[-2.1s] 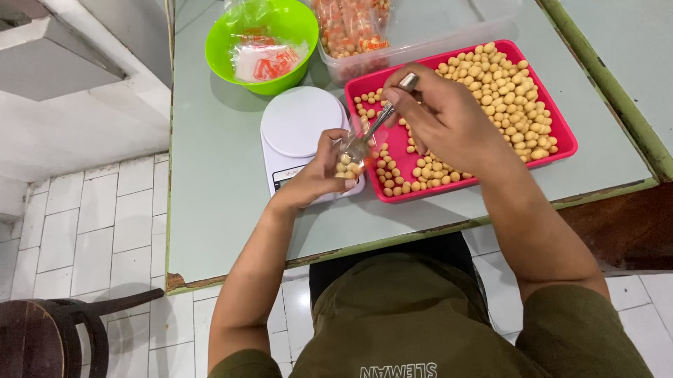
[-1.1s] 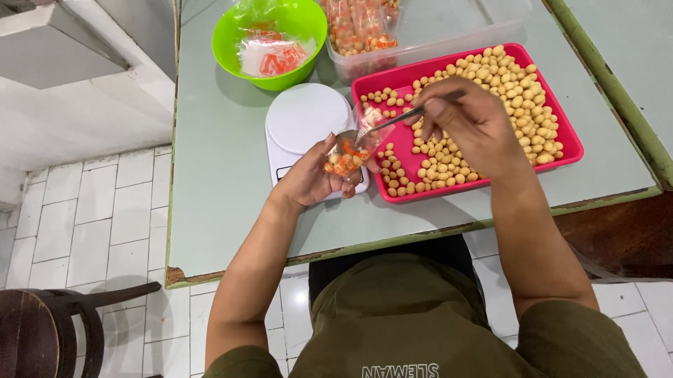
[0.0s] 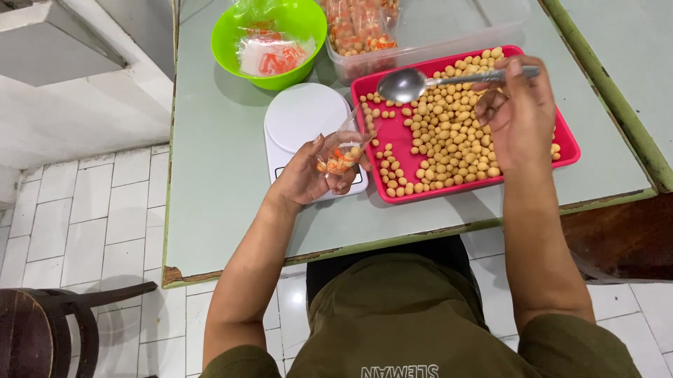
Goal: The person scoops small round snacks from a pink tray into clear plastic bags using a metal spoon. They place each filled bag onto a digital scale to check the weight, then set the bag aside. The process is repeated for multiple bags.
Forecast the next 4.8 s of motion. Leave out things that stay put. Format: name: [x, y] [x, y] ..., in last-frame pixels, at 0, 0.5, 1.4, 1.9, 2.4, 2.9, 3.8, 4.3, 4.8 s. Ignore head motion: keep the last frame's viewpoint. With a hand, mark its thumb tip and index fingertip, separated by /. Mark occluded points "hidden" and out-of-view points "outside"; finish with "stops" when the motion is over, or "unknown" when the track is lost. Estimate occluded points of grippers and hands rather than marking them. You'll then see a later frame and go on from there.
metal spoon: [454, 81] [424, 88] [446, 163] [472, 125] [467, 89] [408, 107] [441, 66] [426, 124] [439, 157]
small clear snack bag with orange print: [342, 152] [336, 154] [350, 150] [354, 150] [362, 153] [363, 147] [324, 134] [263, 123] [297, 126]
left hand: [322, 139]/[365, 140] [315, 137]/[362, 137] [331, 134]/[364, 141] [343, 132]/[368, 162] [350, 137]/[375, 150] [349, 134]/[375, 156] [298, 122]/[344, 119] [230, 122]/[268, 97] [274, 119]/[311, 105]
right hand: [515, 63]/[503, 69] [451, 80]/[448, 74] [474, 143]/[468, 150] [515, 101]/[509, 103] [511, 51]/[512, 61] [434, 67]/[428, 80] [484, 39]/[481, 45] [456, 104]/[449, 108] [469, 132]/[471, 144]

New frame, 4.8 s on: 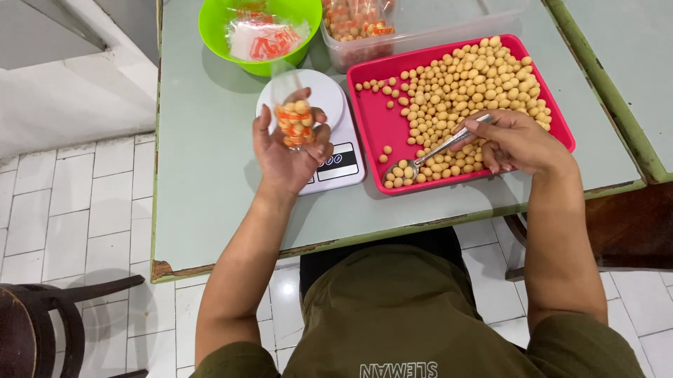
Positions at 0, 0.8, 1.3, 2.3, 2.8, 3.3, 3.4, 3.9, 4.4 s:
metal spoon: [437, 149] [481, 51] [468, 59] [402, 99] [406, 134] [399, 165] stops
small clear snack bag with orange print: [293, 116] [355, 136] [361, 138] [340, 137] [328, 129] [335, 134] [338, 137] [356, 133] [348, 129]
left hand: [269, 108]/[308, 94] [342, 127]/[369, 129] [344, 129]/[366, 129] [316, 132]/[358, 125] [299, 125]/[347, 109] [308, 130]/[353, 116] [312, 133]/[357, 120] [369, 165]/[370, 127] [365, 151]/[355, 130]
right hand: [468, 124]/[469, 136] [533, 12]/[524, 32] [514, 15]/[503, 31] [433, 114]/[415, 101] [416, 163]/[407, 152] [389, 206]/[396, 160] [397, 177]/[405, 126] [373, 113]/[362, 108] [370, 116]/[359, 107]

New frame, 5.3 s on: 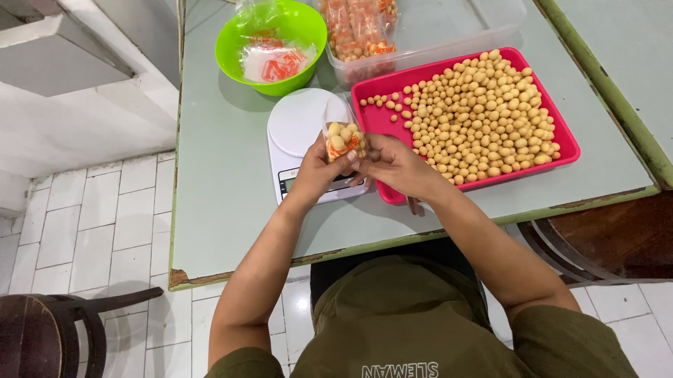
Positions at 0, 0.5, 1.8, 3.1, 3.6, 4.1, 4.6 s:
small clear snack bag with orange print: [343, 136] [350, 136] [306, 134] [304, 125] stops
left hand: [358, 159]/[350, 128] [356, 158]/[354, 128] [299, 115]/[297, 112] [239, 116]/[251, 113] stops
right hand: [350, 165]/[345, 153] [355, 159]/[349, 140] [303, 116]/[302, 113] [318, 89]/[326, 112] stops

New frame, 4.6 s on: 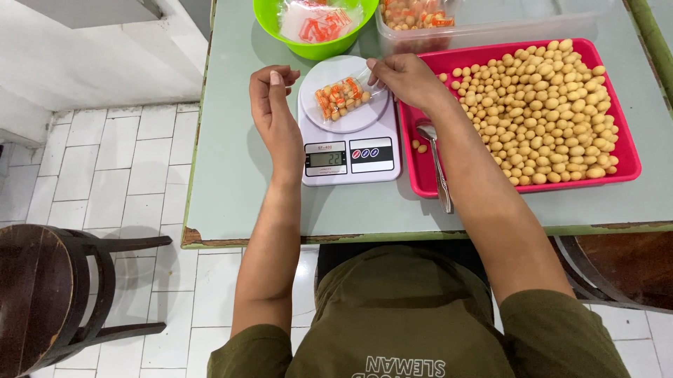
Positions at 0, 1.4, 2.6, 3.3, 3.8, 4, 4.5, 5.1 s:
small clear snack bag with orange print: [343, 97] [343, 97] [343, 97] [344, 96] [349, 90] [356, 75] [398, 132] [404, 131]
left hand: [274, 78]/[287, 76] [272, 79]/[286, 77] [271, 80]/[286, 78] [271, 79]/[285, 79] [275, 78]/[289, 79] [309, 86]/[308, 72] [407, 149]/[402, 128] [414, 153]/[409, 142]
right hand: [368, 60]/[370, 87] [368, 55]/[372, 85] [369, 54]/[374, 85] [365, 60]/[369, 77] [360, 63]/[365, 68] [369, 59]/[374, 60] [417, 112]/[428, 74] [414, 127]/[420, 126]

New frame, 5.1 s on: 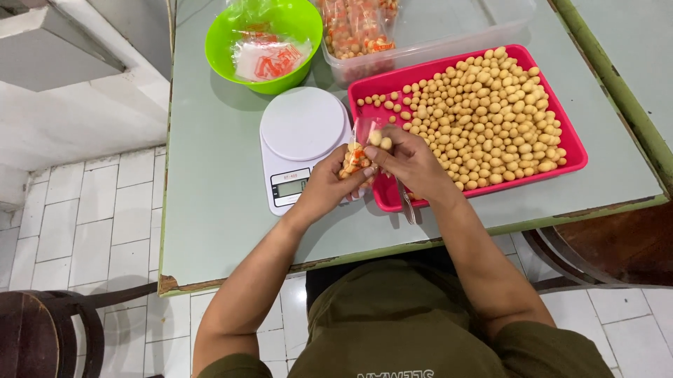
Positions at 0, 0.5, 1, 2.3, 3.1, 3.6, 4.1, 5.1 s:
small clear snack bag with orange print: [360, 153] [367, 159] [355, 156] [286, 137] [295, 130] stops
left hand: [372, 173]/[366, 163] [378, 172]/[373, 165] [367, 170]/[364, 155] [235, 119]/[243, 110] [232, 119]/[245, 113] stops
right hand: [366, 150]/[371, 148] [380, 130]/[380, 154] [365, 141]/[364, 134] [289, 109]/[288, 113] [309, 91]/[313, 93] [313, 90]/[318, 94] [314, 91]/[320, 97] [312, 99]/[319, 98]

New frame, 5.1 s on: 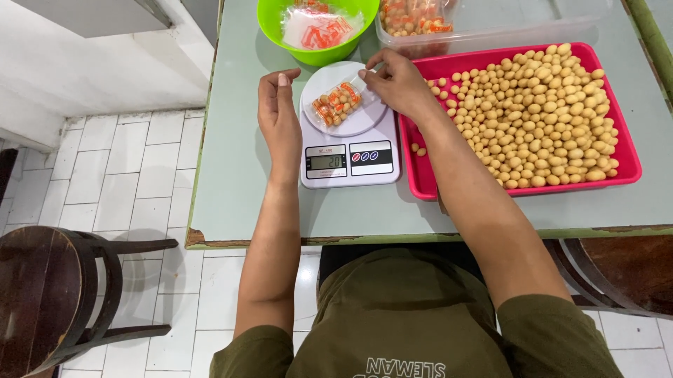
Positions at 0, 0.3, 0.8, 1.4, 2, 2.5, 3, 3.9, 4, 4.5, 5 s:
small clear snack bag with orange print: [339, 102] [339, 100] [351, 97] [375, 122] outside outside outside stops
empty clear bag with orange print: hidden hidden hidden hidden hidden hidden hidden [298, 29] [295, 26] [300, 5] [371, 92]
left hand: [282, 80]/[296, 79] [286, 80]/[298, 78] [365, 121]/[344, 87] [386, 143]/[375, 98] [374, 129]/[357, 95] [372, 130]/[359, 94] [374, 134]/[358, 93] [386, 151]/[386, 130] [384, 153]/[384, 130] [384, 144]/[382, 123] [357, 105]/[332, 86]
right hand: [360, 72]/[367, 72] [359, 75]/[362, 58] [352, 72]/[351, 47] [390, 105]/[384, 95] outside outside outside [313, 47]/[314, 32] [312, 43]/[315, 37] outside [381, 73]/[370, 65]

